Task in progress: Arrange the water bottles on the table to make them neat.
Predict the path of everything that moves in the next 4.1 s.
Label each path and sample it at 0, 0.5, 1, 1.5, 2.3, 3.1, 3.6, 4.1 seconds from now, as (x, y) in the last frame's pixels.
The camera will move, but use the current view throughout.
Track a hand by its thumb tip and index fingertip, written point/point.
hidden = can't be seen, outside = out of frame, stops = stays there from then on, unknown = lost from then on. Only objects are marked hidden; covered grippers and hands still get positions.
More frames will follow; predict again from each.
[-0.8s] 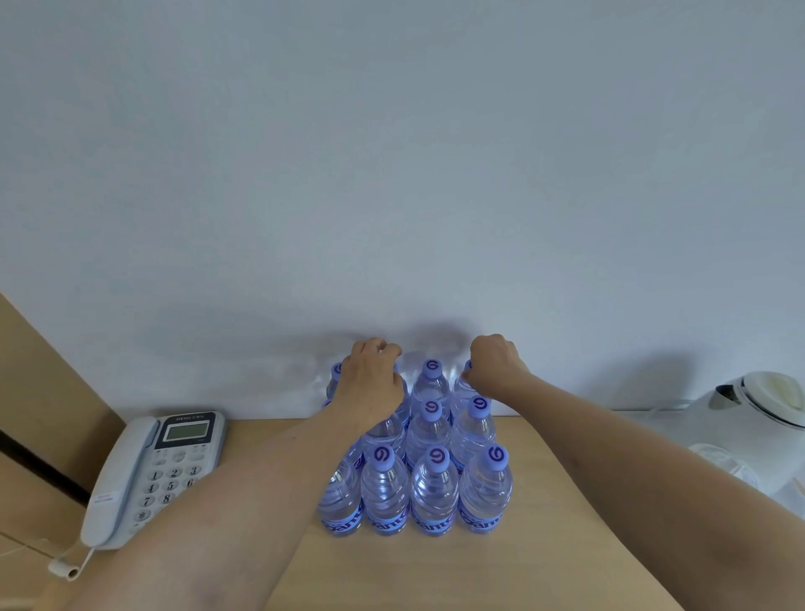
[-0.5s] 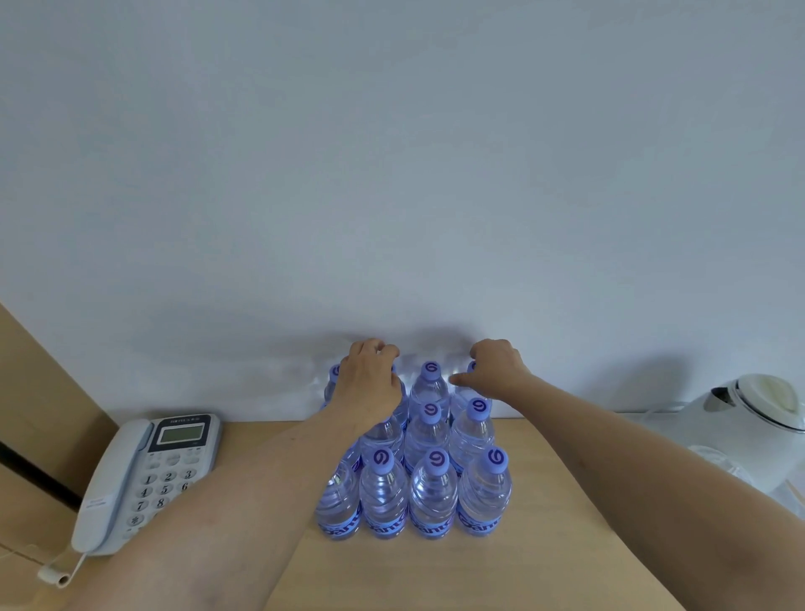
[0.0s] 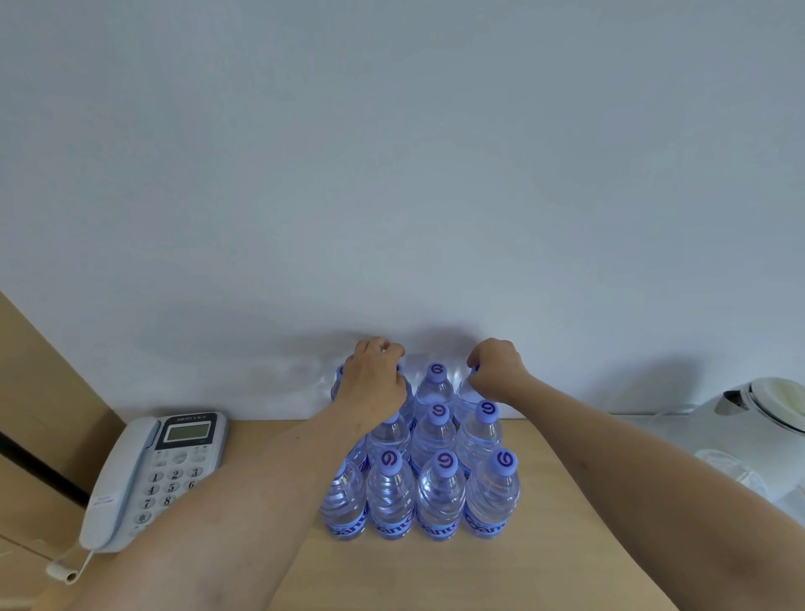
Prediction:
left hand: (393, 368)/(400, 348) (392, 370)/(398, 352) (390, 368)/(395, 350) (392, 370)/(396, 352) (392, 372)/(398, 354) (379, 373)/(385, 352) (370, 369)/(375, 348) (362, 368)/(368, 348)
right hand: (485, 378)/(473, 380) (481, 381)/(492, 371) (482, 380)/(479, 377) (467, 380)/(491, 375) (479, 385)/(489, 376) (419, 373)/(445, 374) (429, 376)/(438, 372) (418, 368)/(442, 372)

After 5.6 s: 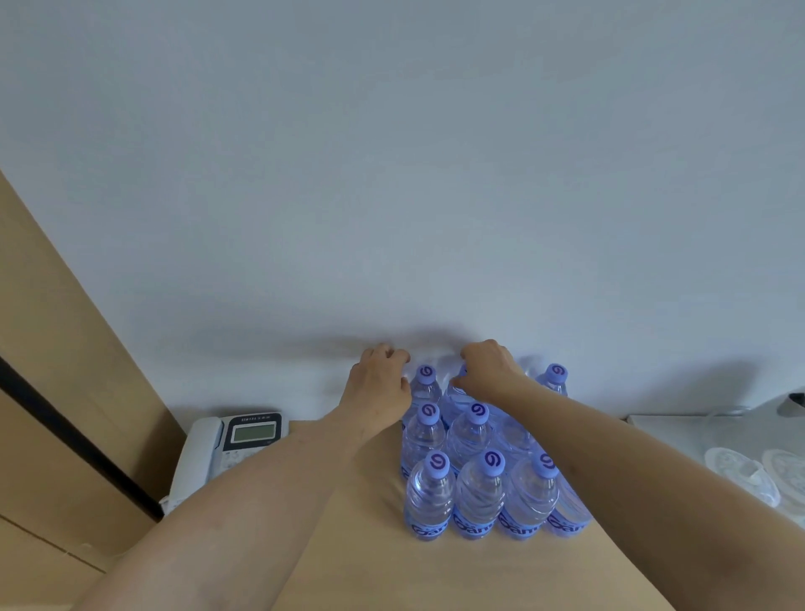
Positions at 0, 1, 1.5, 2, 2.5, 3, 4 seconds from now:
left hand: (400, 373)/(406, 353) (398, 373)/(402, 351) (395, 372)/(401, 349) (396, 375)/(401, 353) (378, 371)/(384, 349) (361, 370)/(366, 348) (378, 355)/(383, 334)
right hand: (460, 378)/(475, 379) (474, 381)/(469, 374) (470, 380)/(473, 383) (477, 381)/(464, 375) (420, 363)/(425, 356) (435, 374)/(429, 382) (419, 381)/(435, 376)

